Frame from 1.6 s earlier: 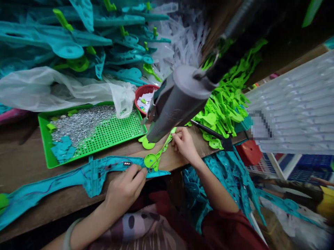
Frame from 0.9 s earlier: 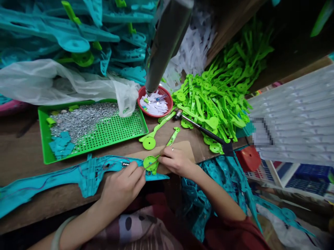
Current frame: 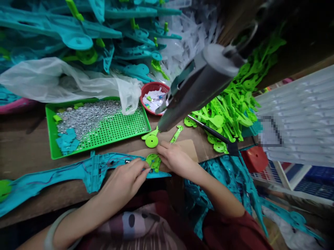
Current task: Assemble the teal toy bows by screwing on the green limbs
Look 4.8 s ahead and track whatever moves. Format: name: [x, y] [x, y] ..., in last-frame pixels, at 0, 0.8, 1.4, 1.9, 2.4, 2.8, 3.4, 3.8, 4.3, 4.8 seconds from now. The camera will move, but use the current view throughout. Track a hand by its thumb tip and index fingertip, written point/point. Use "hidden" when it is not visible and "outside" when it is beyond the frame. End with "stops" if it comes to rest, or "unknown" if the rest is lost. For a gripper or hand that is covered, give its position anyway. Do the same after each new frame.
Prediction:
green limb half with wire channel: [171, 142] [168, 146] [168, 146] [167, 146] [168, 146] [171, 150] [171, 150] [171, 150] [165, 156] [166, 154]
left hand: [149, 169]/[148, 173] [140, 158]/[138, 164] [139, 161]/[136, 166] [139, 162]/[136, 168] [139, 164]/[138, 171] [144, 181]/[143, 173] [141, 172]/[137, 174] [143, 169]/[139, 174] [140, 181]/[146, 176] [135, 183]/[146, 170]
right hand: [158, 155]/[159, 156] [156, 165]/[150, 161] [148, 160]/[151, 161] [151, 163]/[150, 163] [148, 158]/[147, 154] [151, 167]/[151, 167] [151, 165]/[151, 164] [151, 163]/[151, 162] [185, 106]/[181, 105] unknown

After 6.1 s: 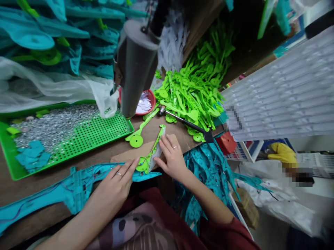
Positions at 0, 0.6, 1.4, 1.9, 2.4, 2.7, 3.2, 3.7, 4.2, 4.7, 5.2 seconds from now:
green limb cover with disc: [145, 124] [164, 135] [176, 131] [177, 83] [177, 83] [177, 83] [177, 83] [152, 101] stops
green limb cover with disc: hidden hidden hidden hidden [223, 60] [230, 73] [170, 144] [170, 141] [170, 143] [191, 134] [178, 137]
right hand: [155, 158]/[158, 142] [164, 136]/[160, 136] [166, 158]/[167, 145] [192, 104]/[194, 96] [212, 61]/[212, 62] [231, 67]/[223, 69] [179, 142]/[173, 138] [161, 103]/[153, 98] [166, 166]/[164, 153] [199, 150]/[198, 143] [176, 159]/[175, 149]

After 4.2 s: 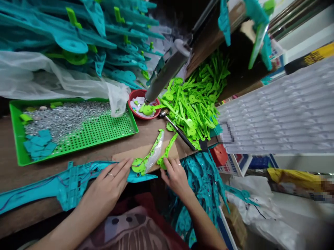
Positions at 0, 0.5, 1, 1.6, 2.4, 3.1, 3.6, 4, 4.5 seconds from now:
green limb half with wire channel: [150, 151] [150, 152] [150, 154] [151, 152] [155, 145] [152, 149] [152, 151] [151, 154] [155, 153]
green limb cover with disc: [169, 148] [188, 141] [176, 143] [171, 149] [155, 151] [153, 151] [152, 151] [151, 154] [155, 153]
clear plastic blade insert: [154, 155] [154, 155] [154, 155] [154, 155] [154, 155] [154, 155] [158, 147] [155, 157] [159, 156]
left hand: [122, 180]/[132, 169] [123, 179]/[132, 169] [124, 180]/[132, 169] [121, 179]/[132, 170] [120, 180]/[131, 169] [121, 181]/[131, 172] [119, 181]/[134, 169] [121, 184]/[134, 173] [141, 174]/[137, 170]
right hand: [163, 169]/[163, 156] [196, 156]/[195, 150] [173, 163]/[173, 154] [160, 172]/[160, 153] [143, 177]/[147, 170] [145, 178]/[147, 173] [145, 177]/[147, 171] [160, 143]/[161, 137] [163, 133]/[159, 136]

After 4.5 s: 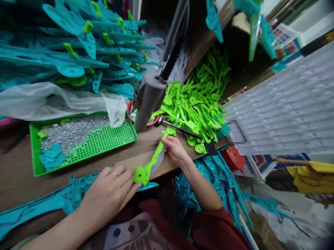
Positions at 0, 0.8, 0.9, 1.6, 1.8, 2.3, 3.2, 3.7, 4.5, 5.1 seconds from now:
green limb half with wire channel: [154, 159] [155, 159] [154, 158] [145, 158] stops
green limb cover with disc: [154, 159] [155, 159] [154, 158] [145, 158] stops
clear plastic blade insert: [159, 162] [160, 161] [158, 160] [145, 159] stops
gray electric screwdriver: [148, 101] [148, 101] [148, 101] [164, 98] [153, 106] [149, 94] [152, 96] [167, 101] [164, 96] [153, 103]
left hand: [140, 181]/[138, 177] [142, 179]/[147, 164] [140, 179]/[142, 171] [129, 163]/[127, 160] [113, 149]/[120, 140] [114, 128]/[116, 126] [117, 130]/[123, 130] [137, 105]/[136, 104] [129, 135]/[127, 131] [120, 145]/[120, 140]
right hand: [161, 139]/[159, 141] [166, 132]/[163, 136] [161, 143]/[157, 144] [156, 123]/[154, 105] [122, 128]/[117, 107] [100, 109]/[113, 94] [116, 98]/[120, 97] [125, 104]/[133, 93] [126, 100]/[129, 110] [119, 107]/[127, 102]

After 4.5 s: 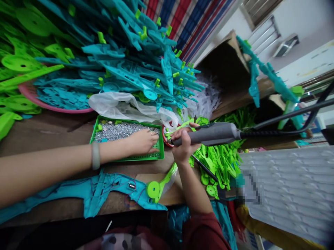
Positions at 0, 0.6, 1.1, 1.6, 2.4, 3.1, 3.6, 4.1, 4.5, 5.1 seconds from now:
gray electric screwdriver: [208, 135] [190, 133] [186, 136] [194, 140] [195, 214] [170, 128] [209, 155] [203, 172] [186, 131] [184, 129]
left hand: [159, 152]/[156, 147] [148, 157]/[148, 152] [156, 215]/[164, 202] [146, 202]/[157, 192] [148, 203]/[156, 193] [147, 199]/[156, 188] [147, 201]/[158, 189] [148, 202]/[159, 189] [148, 201]/[159, 188] [147, 199]/[158, 187]
right hand: [183, 130]/[181, 137] [170, 130]/[176, 127] [167, 134]/[172, 130] [177, 137]/[180, 134] [166, 215]/[169, 198] [157, 131]/[162, 125] [192, 157]/[198, 148] [183, 180]/[183, 168] [170, 134]/[175, 128] [173, 131]/[177, 126]

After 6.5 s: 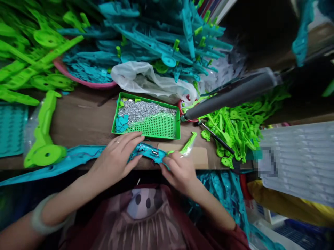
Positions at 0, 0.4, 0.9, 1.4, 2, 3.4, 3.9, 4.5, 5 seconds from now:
teal toy bow body: [102, 153] [101, 152] [102, 152] [105, 151] [109, 152] [107, 153] [101, 151] [102, 153] [98, 153]
green limb half with wire channel: [184, 149] [185, 151] [185, 147] [183, 148] [179, 149] [179, 147] [186, 149] [193, 143] [185, 149]
green limb cover with disc: [184, 149] [185, 151] [185, 147] [183, 148] [179, 149] [179, 147] [186, 149] [193, 143] [185, 149]
clear plastic blade insert: [188, 151] [189, 152] [188, 150] [186, 151] [182, 153] [183, 149] [190, 152] [196, 144] [189, 153]
left hand: [138, 151]/[143, 137] [136, 154]/[134, 145] [139, 153]/[141, 153] [136, 152]/[138, 149] [133, 161]/[137, 155] [138, 157]/[146, 153] [138, 157]/[143, 159] [143, 161]/[144, 155] [138, 154]/[143, 155]
right hand: [163, 164]/[164, 163] [146, 149]/[141, 143] [150, 153]/[144, 151] [144, 152]/[136, 150] [140, 146]/[138, 147] [152, 169]/[156, 158] [163, 164]/[159, 160] [174, 152]/[169, 143] [151, 156]/[147, 155]

